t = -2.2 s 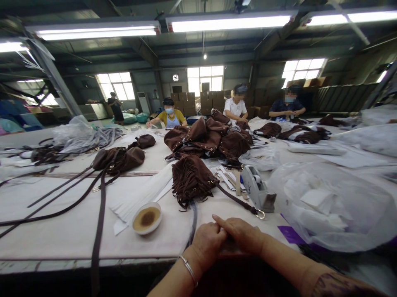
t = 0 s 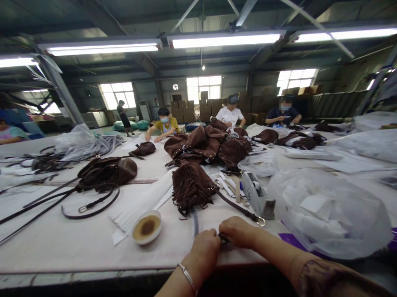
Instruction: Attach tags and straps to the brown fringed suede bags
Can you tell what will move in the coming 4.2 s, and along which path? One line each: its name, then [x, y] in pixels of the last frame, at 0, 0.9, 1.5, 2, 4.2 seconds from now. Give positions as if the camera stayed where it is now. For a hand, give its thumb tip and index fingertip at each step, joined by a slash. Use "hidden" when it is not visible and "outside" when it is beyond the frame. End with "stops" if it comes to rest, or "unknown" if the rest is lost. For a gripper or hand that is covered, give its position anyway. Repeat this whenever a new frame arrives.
plastic-wrapped bag strap: [223, 239] [223, 234] [222, 234] [224, 232] [220, 221]
left hand: [214, 245]/[217, 246] [223, 246]/[227, 242] [227, 252]/[227, 241] [223, 245]/[227, 242] [226, 235]/[224, 231]
right hand: [224, 236]/[223, 236] [228, 233]/[227, 234] [228, 232]/[226, 232] [228, 232]/[229, 233] [228, 220]/[228, 221]

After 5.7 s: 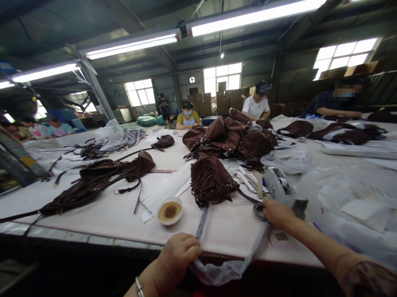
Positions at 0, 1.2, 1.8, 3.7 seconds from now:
left hand: [197, 251]/[202, 257] [181, 239]/[188, 241] [200, 221]/[201, 220] [259, 238]/[247, 230]

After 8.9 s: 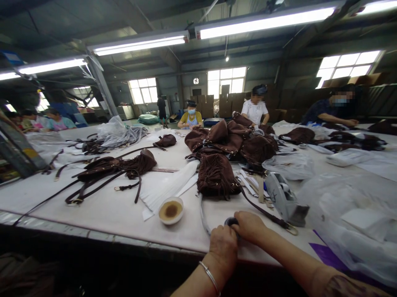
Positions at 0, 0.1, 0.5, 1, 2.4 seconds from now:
plastic-wrapped bag strap: [231, 224] [230, 225] [232, 235] [227, 232] [225, 225]
left hand: [232, 238]/[233, 236] [234, 240]/[235, 240] [223, 238]/[224, 239] [222, 239]/[228, 233] [222, 235]/[226, 233]
right hand: [234, 223]/[236, 221] [236, 224]/[235, 224] [228, 229]/[228, 230] [227, 226]/[228, 225] [255, 190]/[254, 194]

